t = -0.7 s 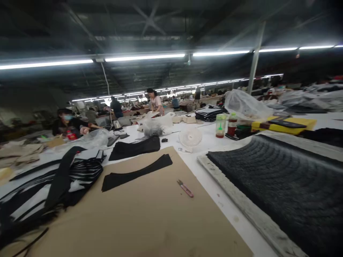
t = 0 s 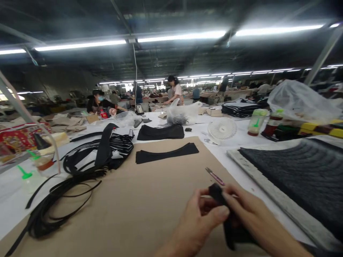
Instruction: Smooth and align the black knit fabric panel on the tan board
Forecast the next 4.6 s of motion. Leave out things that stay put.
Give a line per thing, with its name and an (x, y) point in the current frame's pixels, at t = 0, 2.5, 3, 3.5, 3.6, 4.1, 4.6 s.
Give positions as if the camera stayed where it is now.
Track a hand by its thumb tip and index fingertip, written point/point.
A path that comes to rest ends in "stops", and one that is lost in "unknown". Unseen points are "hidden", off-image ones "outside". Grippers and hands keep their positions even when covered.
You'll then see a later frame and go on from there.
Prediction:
black curved knit fabric panel: (232, 225) (173, 219) stops
narrow black strip: hidden (155, 181) (148, 209) (139, 242) (145, 230) (146, 221) (147, 220)
left hand: (231, 211)/(219, 192) (152, 194)/(156, 201) unknown
right hand: (218, 204)/(216, 209) (151, 175)/(146, 185) unknown

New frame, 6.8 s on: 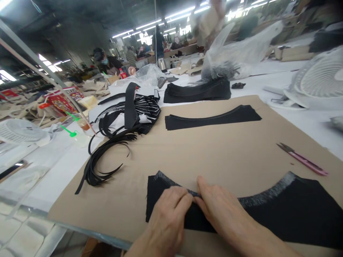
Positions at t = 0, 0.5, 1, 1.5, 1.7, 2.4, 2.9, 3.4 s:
narrow black strip: (194, 198) (218, 206) (220, 206) (226, 207) (229, 208) (234, 209) stops
left hand: (178, 202)/(190, 194) (188, 216)/(200, 201) (192, 219)/(204, 202) (212, 220)/(223, 209) (230, 227)/(233, 214) (227, 220)/(240, 213) (227, 218)/(242, 213) (257, 224)/(266, 212)
right hand: (200, 198)/(198, 190) (229, 201)/(242, 216) (234, 205)/(238, 212) (234, 206)/(239, 207) (241, 207)/(246, 206) (273, 206)/(281, 214) (267, 205)/(279, 209) (279, 204)/(290, 202)

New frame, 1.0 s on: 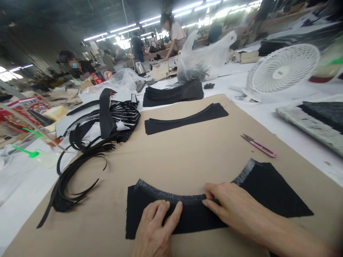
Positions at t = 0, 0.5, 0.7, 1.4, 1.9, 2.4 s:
narrow black strip: (196, 203) (200, 202) (203, 202) (207, 203) stops
left hand: (171, 222)/(181, 202) (187, 219)/(197, 205) (202, 222)/(207, 207) (202, 215)/(212, 205) (202, 212)/(214, 205) (226, 212)/(233, 199)
right hand: (208, 199)/(212, 204) (208, 200)/(212, 199) (213, 199)/(217, 197) (237, 192)/(244, 197) (234, 192)/(242, 193) (242, 189)/(249, 186)

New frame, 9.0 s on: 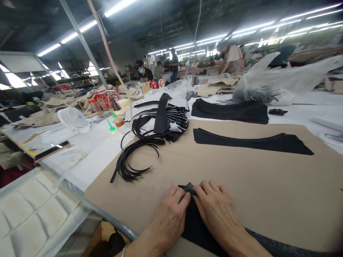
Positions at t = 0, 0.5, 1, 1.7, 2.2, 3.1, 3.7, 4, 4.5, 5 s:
black curved knit fabric panel: (203, 237) (201, 237) (202, 237) (203, 238) (209, 239) (269, 255) (269, 254) (270, 254) (263, 255) outside
left hand: (184, 203)/(193, 197) (185, 204)/(192, 197) (183, 203)/(192, 193) (185, 203)/(194, 192) (186, 194)/(196, 189) (189, 188)/(196, 185) (186, 202)/(198, 197) (187, 204)/(198, 197) stops
right hand: (199, 195)/(195, 196) (198, 193)/(195, 199) (199, 194)/(196, 199) (205, 203)/(195, 196) (210, 211)/(195, 196) (203, 201)/(201, 199) (206, 201)/(197, 198) (202, 199)/(197, 195) (205, 204)/(197, 200) (218, 200)/(202, 187)

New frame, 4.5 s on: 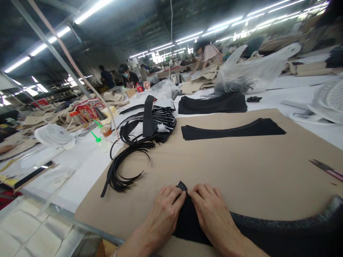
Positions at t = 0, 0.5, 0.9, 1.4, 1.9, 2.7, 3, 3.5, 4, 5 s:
black curved knit fabric panel: (249, 236) (254, 237) (252, 231) (209, 235) (198, 232) (199, 233) (199, 234) (244, 227) (244, 225) (272, 231)
left hand: (179, 204)/(188, 194) (178, 204)/(188, 194) (178, 206)/(187, 193) (178, 207)/(188, 192) (178, 206)/(187, 192) (178, 207)/(187, 192) (178, 208)/(187, 192) (174, 211)/(183, 194) (173, 212)/(182, 195) (179, 191)/(188, 189)
right hand: (197, 199)/(189, 197) (207, 193)/(192, 183) (202, 198)/(184, 187) (204, 201)/(183, 187) (200, 200)/(180, 189) (202, 201)/(180, 186) (195, 198)/(179, 186) (191, 201)/(177, 187) (191, 201)/(176, 187) (203, 200)/(197, 193)

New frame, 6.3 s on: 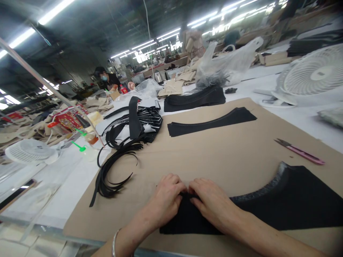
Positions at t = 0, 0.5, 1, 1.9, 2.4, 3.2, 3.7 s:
black curved knit fabric panel: (244, 208) (246, 208) (246, 207) (246, 206) (266, 200) (267, 203) (244, 231)
left hand: (177, 196)/(188, 197) (179, 193)/(191, 198) (175, 210)/(188, 198) (170, 203)/(183, 192) (171, 200)/(180, 193) (197, 203)/(208, 205) (195, 211)/(201, 200)
right hand: (195, 199)/(191, 197) (196, 199)/(191, 200) (201, 201)/(195, 205) (200, 202)/(190, 201) (205, 205)/(199, 195) (216, 202)/(211, 206) (223, 211)/(218, 202)

